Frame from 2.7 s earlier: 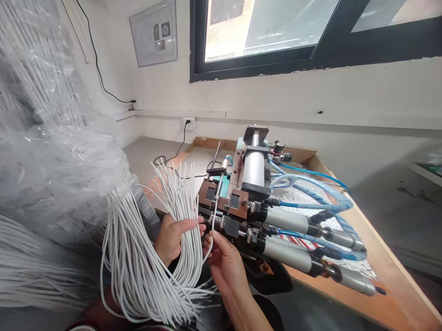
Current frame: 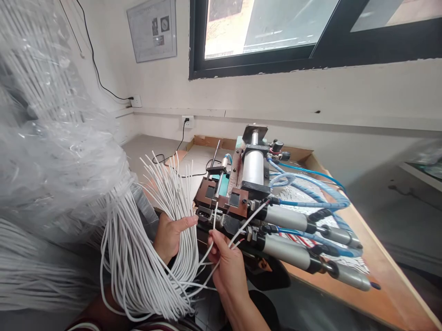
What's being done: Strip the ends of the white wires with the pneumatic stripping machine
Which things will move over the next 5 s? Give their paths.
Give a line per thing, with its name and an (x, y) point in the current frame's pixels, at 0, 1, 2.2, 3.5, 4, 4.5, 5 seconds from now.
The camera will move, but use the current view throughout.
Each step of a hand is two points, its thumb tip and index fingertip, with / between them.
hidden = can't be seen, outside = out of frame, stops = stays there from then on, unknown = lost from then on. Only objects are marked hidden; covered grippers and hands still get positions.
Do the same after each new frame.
large bundle of white wires: (184, 237) (184, 236) (181, 251) (179, 258) (177, 256) (180, 248) (182, 244)
small bunch of stripped white wires: (225, 250) (223, 251) (222, 249) (223, 258) (219, 255) (227, 253) (223, 241)
left hand: (197, 218)/(193, 209) (195, 209)/(191, 204) (201, 248)/(195, 235) (196, 254)/(195, 244) (195, 250)/(192, 239) (196, 232)/(194, 227) (200, 229)/(197, 223)
right hand: (213, 230)/(211, 233) (210, 234)/(208, 234) (208, 231)/(204, 233) (208, 243)/(204, 244) (196, 246)/(194, 242) (209, 239)/(208, 237) (208, 225)/(207, 227)

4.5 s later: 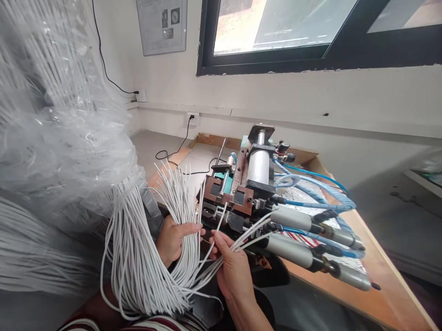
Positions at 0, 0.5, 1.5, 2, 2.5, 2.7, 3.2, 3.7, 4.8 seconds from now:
large bundle of white wires: (185, 241) (188, 238) (186, 241) (185, 240) (187, 238) (187, 238) (188, 226) (192, 222) (190, 220)
small bunch of stripped white wires: (232, 248) (228, 236) (226, 240) (230, 237) (222, 254) (223, 253) (227, 248) (230, 239) (230, 241)
left hand: (202, 226)/(199, 222) (205, 224)/(203, 217) (204, 234)/(202, 228) (200, 227)/(197, 222) (203, 227)/(200, 218) (204, 226)/(201, 218) (203, 208)/(199, 203) (206, 204)/(201, 200) (205, 204)/(201, 200)
right hand: (215, 234)/(212, 232) (213, 221)/(212, 222) (209, 227)/(207, 231) (214, 222)/(213, 227) (199, 247)/(198, 248) (201, 247)/(198, 245) (206, 236)/(202, 238) (216, 224)/(216, 229) (215, 228)/(215, 229)

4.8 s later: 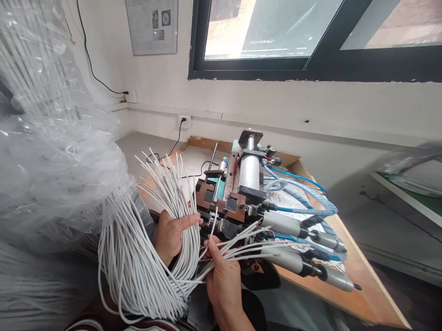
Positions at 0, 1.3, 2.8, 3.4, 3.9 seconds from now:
large bundle of white wires: (185, 234) (184, 254) (184, 254) (180, 254) (179, 251)
small bunch of stripped white wires: (225, 252) (265, 287) (218, 251) (222, 254) hidden
left hand: (201, 215)/(196, 211) (202, 240)/(195, 228) (205, 246)/(201, 240) (199, 242)/(194, 235) (193, 234)/(190, 231)
right hand: (211, 239)/(210, 239) (251, 258)/(251, 253) (205, 237)/(201, 240) (208, 239)/(205, 242) (192, 274)/(183, 267)

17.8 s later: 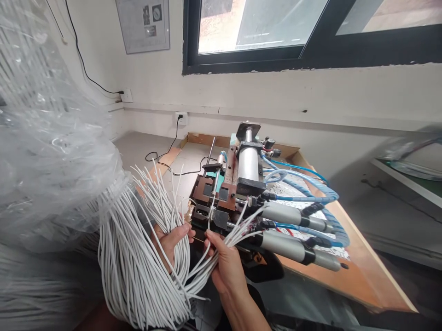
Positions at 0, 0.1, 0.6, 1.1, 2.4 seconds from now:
large bundle of white wires: (178, 241) (177, 242) (169, 247) (158, 266) (173, 244)
small bunch of stripped white wires: (228, 242) (226, 243) (215, 275) (205, 310) (237, 295)
left hand: (188, 225)/(184, 219) (187, 226)/(184, 220) (184, 233)/(187, 231) (175, 252)/(175, 250) (190, 232)/(189, 229)
right hand: (207, 231)/(209, 237) (206, 231)/(207, 236) (195, 274)/(192, 274) (189, 321)/(185, 323) (221, 276)/(210, 275)

